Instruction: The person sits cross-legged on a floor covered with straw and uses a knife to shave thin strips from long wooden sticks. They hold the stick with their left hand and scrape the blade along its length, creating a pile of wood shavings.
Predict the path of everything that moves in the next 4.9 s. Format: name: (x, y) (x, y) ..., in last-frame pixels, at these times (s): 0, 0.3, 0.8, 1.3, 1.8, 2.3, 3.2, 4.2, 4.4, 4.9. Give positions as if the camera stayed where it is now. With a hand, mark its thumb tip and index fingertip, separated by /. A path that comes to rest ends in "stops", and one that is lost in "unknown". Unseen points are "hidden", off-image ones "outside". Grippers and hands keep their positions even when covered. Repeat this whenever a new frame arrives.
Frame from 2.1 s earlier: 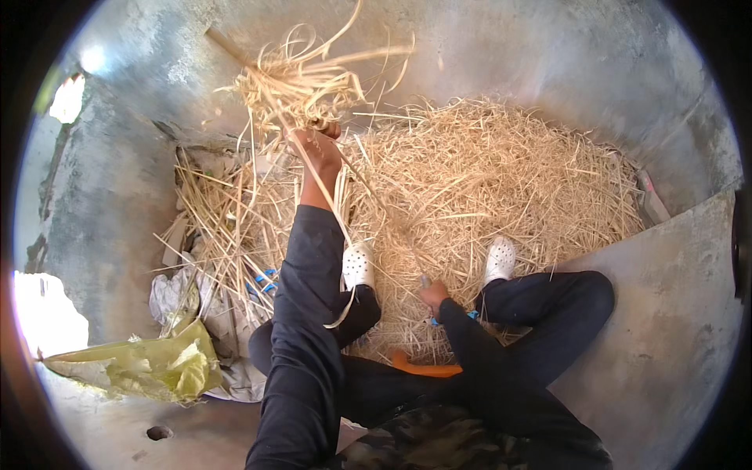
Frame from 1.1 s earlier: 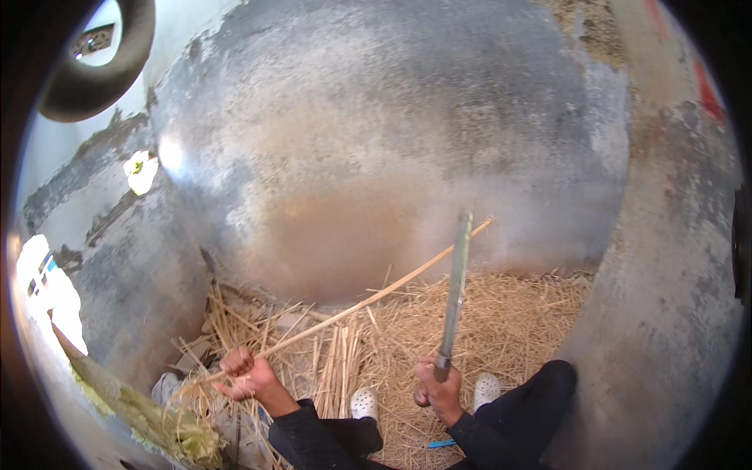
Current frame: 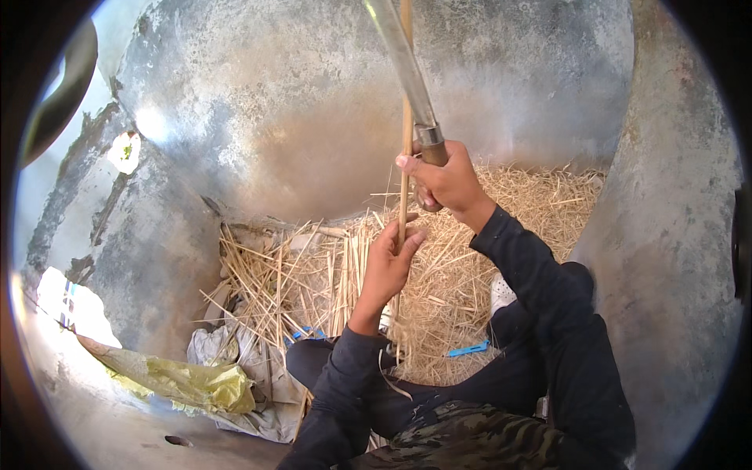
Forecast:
long thin bamboo stick: (404, 188) (341, 183) (352, 194) (350, 208) (350, 202) (349, 208) (341, 212) (345, 210) (346, 216) (339, 220)
long machete knife with wooden handle: (414, 88) (396, 107) (445, 250) (434, 277) (422, 283) (417, 263) (426, 303) (431, 328) (435, 312) (424, 303)
left hand: (411, 235)/(408, 223) (354, 184)/(356, 179) (360, 194)/(366, 194) (359, 205)/(370, 205) (353, 201)/(368, 209) (346, 209)/(364, 223) (337, 212)/(356, 225) (340, 209)/(359, 220) (333, 213)/(352, 222) (324, 220)/(344, 229)
right hand: (399, 161)/(406, 162) (414, 176)/(420, 179) (455, 307)/(458, 310) (445, 327)/(447, 329) (431, 329)/(436, 332) (415, 308)/(422, 313) (429, 334)/(432, 339) (432, 347)/(436, 348) (433, 336)/(437, 337) (424, 335)/(428, 338)

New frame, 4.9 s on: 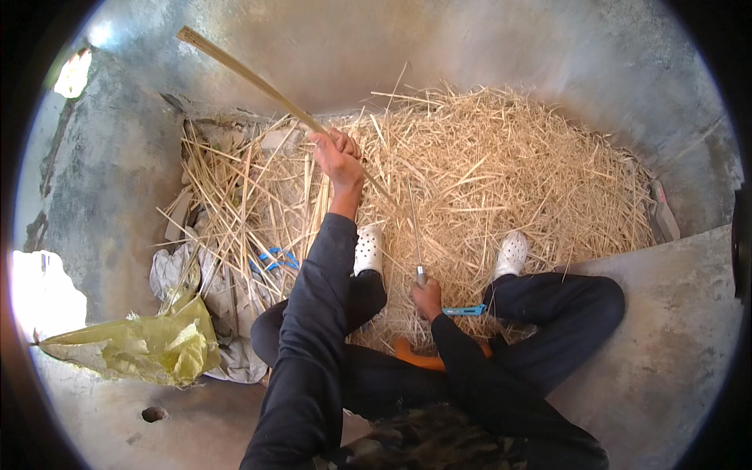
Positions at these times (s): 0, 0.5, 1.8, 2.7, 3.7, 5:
long thin bamboo stick: (329, 137) (336, 131) (344, 121) (326, 131) (300, 161) (332, 131)
long machete knife with wooden handle: (418, 244) (419, 254) (433, 248) (406, 224) (423, 267) (405, 222)
left hand: (307, 137)/(335, 151) (325, 129)/(351, 145) (340, 115)/(354, 130) (325, 127)/(341, 139) (295, 148)/(312, 161) (324, 133)/(348, 148)

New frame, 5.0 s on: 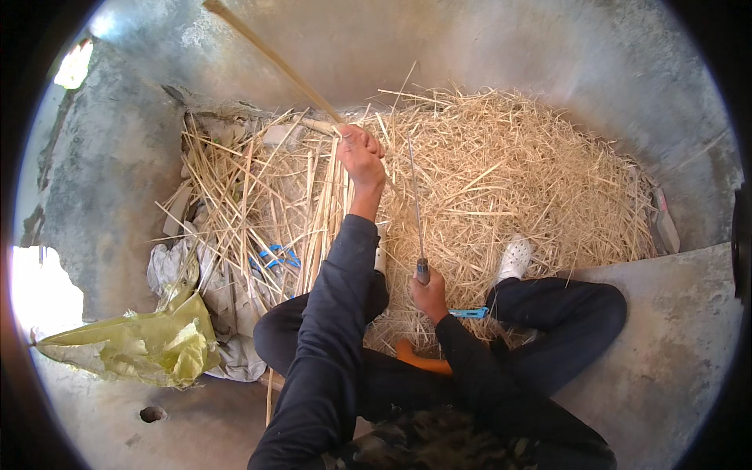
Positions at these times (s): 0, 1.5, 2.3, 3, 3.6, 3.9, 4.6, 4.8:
long thin bamboo stick: (347, 127) (320, 134) (317, 126) (449, 162) (451, 204) (419, 216) (482, 217) (490, 220)
long machete knife with wooden handle: (418, 223) (431, 272) (536, 210) stops
blue utility knife: (468, 313) (468, 313) (468, 313) (460, 316) (450, 314) (465, 308) (605, 228) (598, 230)
left hand: (339, 128)/(363, 145) (322, 132)/(343, 145) (322, 133)/(377, 142) (468, 191)/(475, 140) (461, 222)/(478, 168) (391, 203)/(450, 175) (482, 222)/(502, 218) (490, 234)/(506, 232)
right hand: (419, 280)/(420, 282) (426, 297)/(427, 299) (539, 225)/(543, 221) (439, 310)/(437, 291) (447, 312)/(442, 295) (448, 312)/(443, 298) (537, 209)/(532, 201) (516, 223)/(524, 201)

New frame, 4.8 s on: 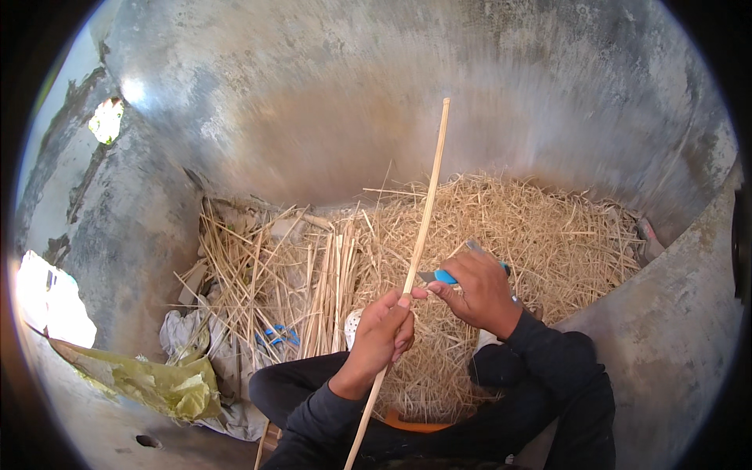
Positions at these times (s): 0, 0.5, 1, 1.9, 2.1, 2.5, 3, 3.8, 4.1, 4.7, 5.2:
long thin bamboo stick: (408, 288) (420, 290) (418, 309) (441, 350) (445, 350) (436, 342) (411, 344) (401, 339) (394, 327) (388, 322) (412, 334)
blue utility knife: (454, 276) (467, 256) (450, 272) (506, 225) (515, 216) (510, 205) (478, 251) (424, 313) (420, 292) (424, 300) (439, 277)
left hand: (406, 298)/(425, 296) (418, 304)/(432, 305) (415, 322)/(428, 326) (424, 382)/(438, 388) (428, 387)/(442, 393) (422, 377)/(435, 382) (397, 378)/(410, 382) (397, 361)/(411, 360) (393, 352)/(406, 350) (383, 348)/(401, 348) (405, 363)/(419, 361)
right hand: (432, 288)/(446, 271) (436, 298)/(455, 287) (427, 308)/(454, 297) (483, 228)/(501, 230) (499, 213)/(514, 216) (494, 200)/(512, 205) (475, 218)/(478, 250) (421, 324)/(449, 317) (417, 306)/(451, 294) (422, 323)/(455, 314) (434, 293)/(464, 284)

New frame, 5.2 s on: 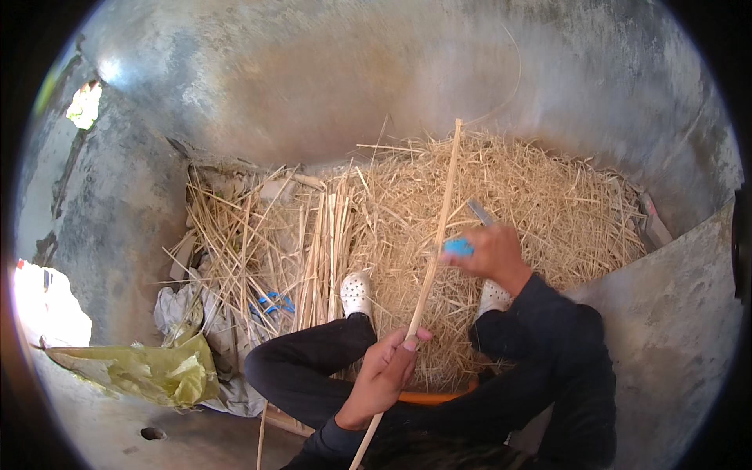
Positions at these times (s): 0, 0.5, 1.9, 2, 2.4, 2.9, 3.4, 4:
long thin bamboo stick: (421, 305) (447, 309) (419, 293) (420, 295) (429, 297) (421, 295) (425, 292) (439, 310)
blue utility knife: (463, 247) (504, 171) (455, 265) (448, 295) (477, 230) (446, 296) (468, 252) (499, 201)
left hand: (415, 339)/(429, 336) (435, 354)/(447, 350) (412, 339)/(411, 309) (409, 341)/(406, 311) (415, 347)/(415, 313) (408, 353)/(410, 316) (409, 353)/(410, 315) (413, 377)/(420, 341)
right hand: (443, 259)/(473, 248) (485, 172)/(508, 180) (433, 286)/(466, 272) (431, 289)/(465, 273) (449, 255)/(476, 250) (429, 306)/(461, 289) (442, 273)/(469, 263) (480, 204)/(499, 210)

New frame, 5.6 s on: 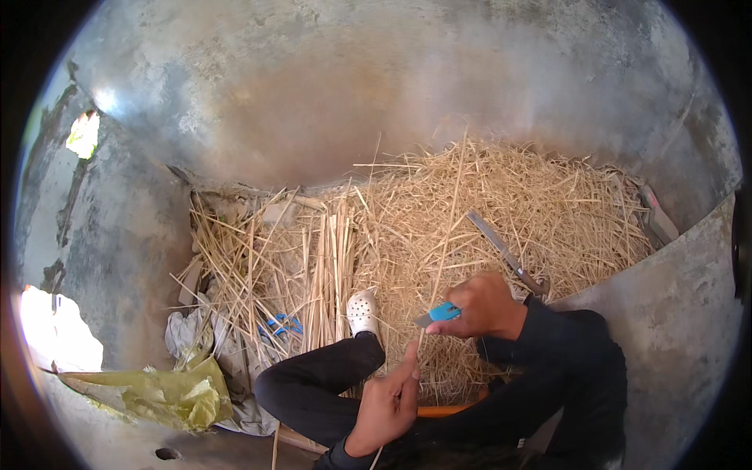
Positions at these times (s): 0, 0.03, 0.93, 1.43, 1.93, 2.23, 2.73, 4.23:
long thin bamboo stick: (428, 317) (427, 319) (451, 326) (424, 312) (425, 319) (434, 304) (429, 307) (423, 303)
blue utility knife: (448, 310) (449, 303) (453, 290) (455, 283) (465, 247) (467, 249) (446, 315) (444, 307)
left hand: (414, 374)/(414, 343) (415, 375)/(415, 345) (432, 380)/(430, 350) (417, 364)/(416, 336) (416, 370)/(414, 342) (416, 374)/(419, 349) (412, 375)/(411, 346) (415, 358)/(414, 330)
right hand: (437, 295)/(466, 283) (441, 283)/(471, 275) (516, 167)/(539, 202) (435, 308)/(472, 290) (436, 287)/(471, 274) (442, 276)/(476, 268) (431, 315)/(466, 297) (431, 307)/(468, 293)

